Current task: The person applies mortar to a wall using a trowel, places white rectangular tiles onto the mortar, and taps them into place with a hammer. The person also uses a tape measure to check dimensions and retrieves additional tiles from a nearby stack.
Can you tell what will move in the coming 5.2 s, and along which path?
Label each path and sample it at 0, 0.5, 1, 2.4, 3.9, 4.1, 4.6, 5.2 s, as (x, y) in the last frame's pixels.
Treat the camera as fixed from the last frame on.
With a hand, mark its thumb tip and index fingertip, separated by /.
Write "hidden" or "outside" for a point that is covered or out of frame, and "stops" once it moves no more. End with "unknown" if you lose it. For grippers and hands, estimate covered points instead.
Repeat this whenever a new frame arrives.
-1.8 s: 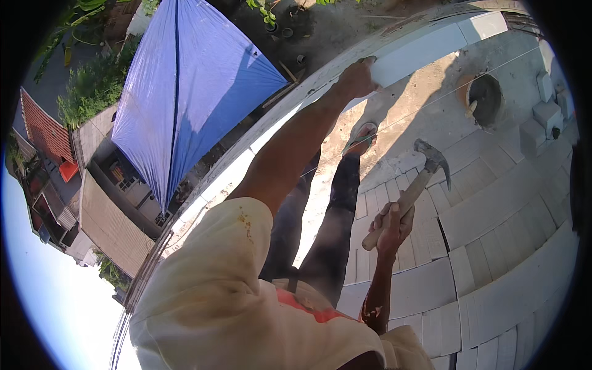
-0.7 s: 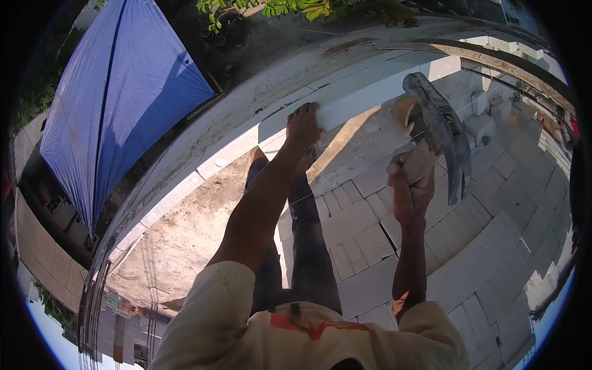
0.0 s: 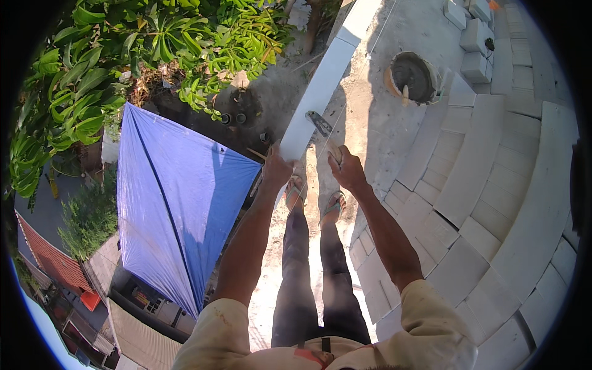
claw hammer with wooden handle: (327, 139) (332, 136) (330, 139) (331, 142) (332, 145) (327, 146) (362, 212) (387, 202)
left hand: (295, 160)/(280, 139) (292, 161)/(276, 140) (292, 160)/(276, 140) (295, 158)/(278, 139) (294, 167)/(282, 138) (289, 167)/(279, 139) (285, 168)/(276, 140) (259, 148)/(245, 134)
right hand: (330, 157)/(337, 154) (334, 155)/(343, 150) (336, 159)/(343, 152) (333, 164)/(341, 159) (335, 166)/(343, 162) (333, 168)/(341, 163) (355, 223)/(357, 227) (383, 213)/(386, 218)

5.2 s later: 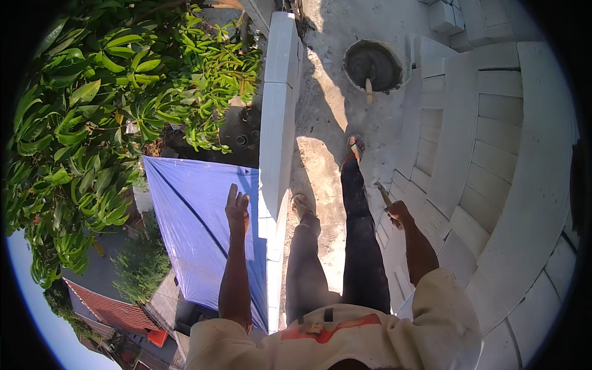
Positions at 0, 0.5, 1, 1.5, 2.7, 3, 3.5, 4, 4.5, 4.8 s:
claw hammer with wooden handle: (386, 197) (380, 166) (335, 174) (309, 231) (289, 235) (302, 238) (373, 190) (376, 181) stops
left hand: (245, 196)/(233, 186) (323, 223)/(317, 203) (251, 197)/(233, 184) (275, 179)/(267, 167) (275, 172)/(266, 163) (276, 173)/(268, 164) (252, 179)/(247, 173) (349, 213)/(338, 186) (342, 191)/(330, 164) (354, 151)/(340, 132)
right hand: (384, 208)/(389, 213) (383, 174)/(387, 173) (351, 190)/(350, 176) (325, 245)/(320, 228) (305, 249)/(297, 235) (314, 254)/(313, 239) (375, 220)/(379, 213) (377, 208)/(378, 204) (399, 108)/(405, 106) (401, 77)/(417, 77)

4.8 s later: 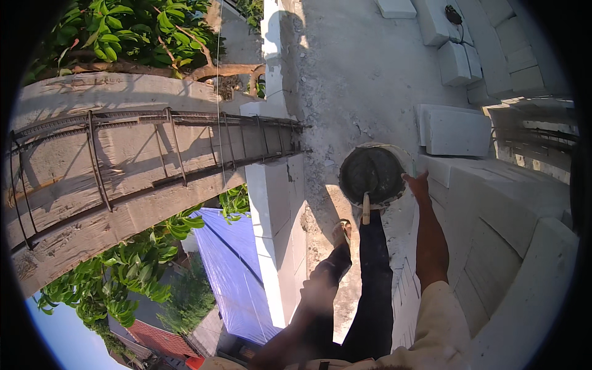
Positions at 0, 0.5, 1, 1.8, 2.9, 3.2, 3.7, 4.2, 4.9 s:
mortar bucket: (373, 176) (369, 178) (366, 176) (366, 44) (368, 39) stops
trowel with wooden handle: (366, 201) (366, 201) (366, 201) (366, 201) (396, 82) (423, 127) (418, 109) (298, 60) (295, 87)
left hand: (335, 288)/(325, 268) (342, 253)/(329, 226) (327, 204)/(315, 190) (330, 146)/(319, 143) (353, 167)/(338, 170) (354, 173)/(340, 176) (352, 167)/(340, 171) stops
right hand: (404, 172)/(424, 165) (397, 181)/(414, 169) (377, 192)/(382, 200) (371, 60)/(382, 64) (397, 75)/(399, 70) (421, 121)/(422, 115) (407, 94)/(413, 105) (296, 51)/(302, 51) (298, 64)/(300, 58)

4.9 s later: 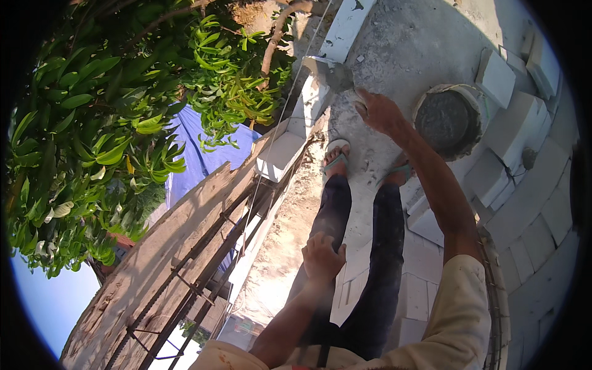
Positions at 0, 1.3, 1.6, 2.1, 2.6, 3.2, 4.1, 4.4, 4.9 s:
trowel with wooden handle: (335, 78) (439, 133) (440, 134) outside (310, 92) (450, 128) (368, 67) (355, 44) (415, 156)
right hand: (358, 96)/(365, 83) (437, 146)/(441, 148) (439, 146)/(438, 152) (422, 16)/(420, 5) (349, 105)/(345, 97) (440, 148)/(443, 152) (376, 91)/(381, 83) (364, 76)/(367, 64) (413, 172)/(419, 170)

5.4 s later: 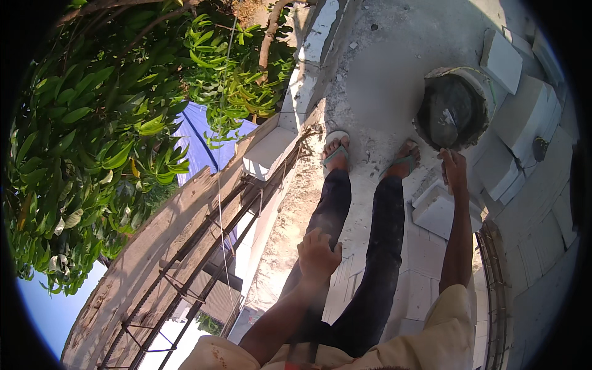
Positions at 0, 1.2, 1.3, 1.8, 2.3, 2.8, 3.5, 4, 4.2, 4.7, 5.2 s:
trowel with wooden handle: (444, 131) (301, 71) (307, 69) (379, 155) (447, 146) (459, 120) (333, 105) (311, 137) (316, 141) (454, 136) (453, 113)
small cut white block: (269, 153) (269, 153) (269, 153) (269, 153) (276, 145) (336, 164) (357, 163) (364, 152) (367, 147) (375, 134) (382, 105)
left hand: (339, 245)/(329, 236) (339, 246)/(328, 237) (339, 247)/(328, 239) (330, 228)/(320, 207) (266, 167)/(266, 148) (316, 193)/(311, 167) (368, 172)/(363, 169) (369, 175)/(363, 165) (370, 177)/(362, 170) (366, 150)/(361, 143) (342, 221)/(337, 191)
right hand: (442, 150)/(440, 159) (363, 81)/(352, 64) (359, 87)/(352, 70) (373, 188)/(378, 180) (434, 174)/(439, 170) (446, 129)/(450, 134) (352, 138)/(351, 126) (345, 150)/(335, 135) (348, 144)/(336, 130) (446, 164)/(453, 162) (436, 132)/(440, 133)

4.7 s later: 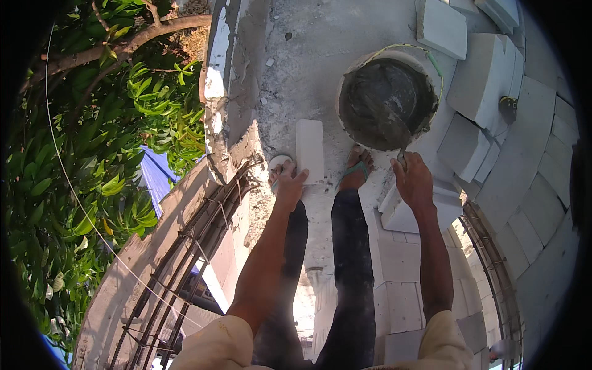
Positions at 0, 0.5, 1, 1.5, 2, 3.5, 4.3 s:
trowel with wooden handle: (393, 129) (384, 103) (329, 39) outside hidden (449, 284) hidden
small cut white block: (310, 151) (311, 118) (311, 118) (311, 118) (311, 118) hidden hidden
left hand: (306, 169)/(301, 163) (287, 255)/(274, 225) (287, 248)/(258, 223) (284, 228)/(257, 209) (282, 226)/(257, 207) unknown
right hand: (394, 162)/(404, 157) (376, 130)/(383, 129) (357, 99)/(369, 87) outside outside unknown

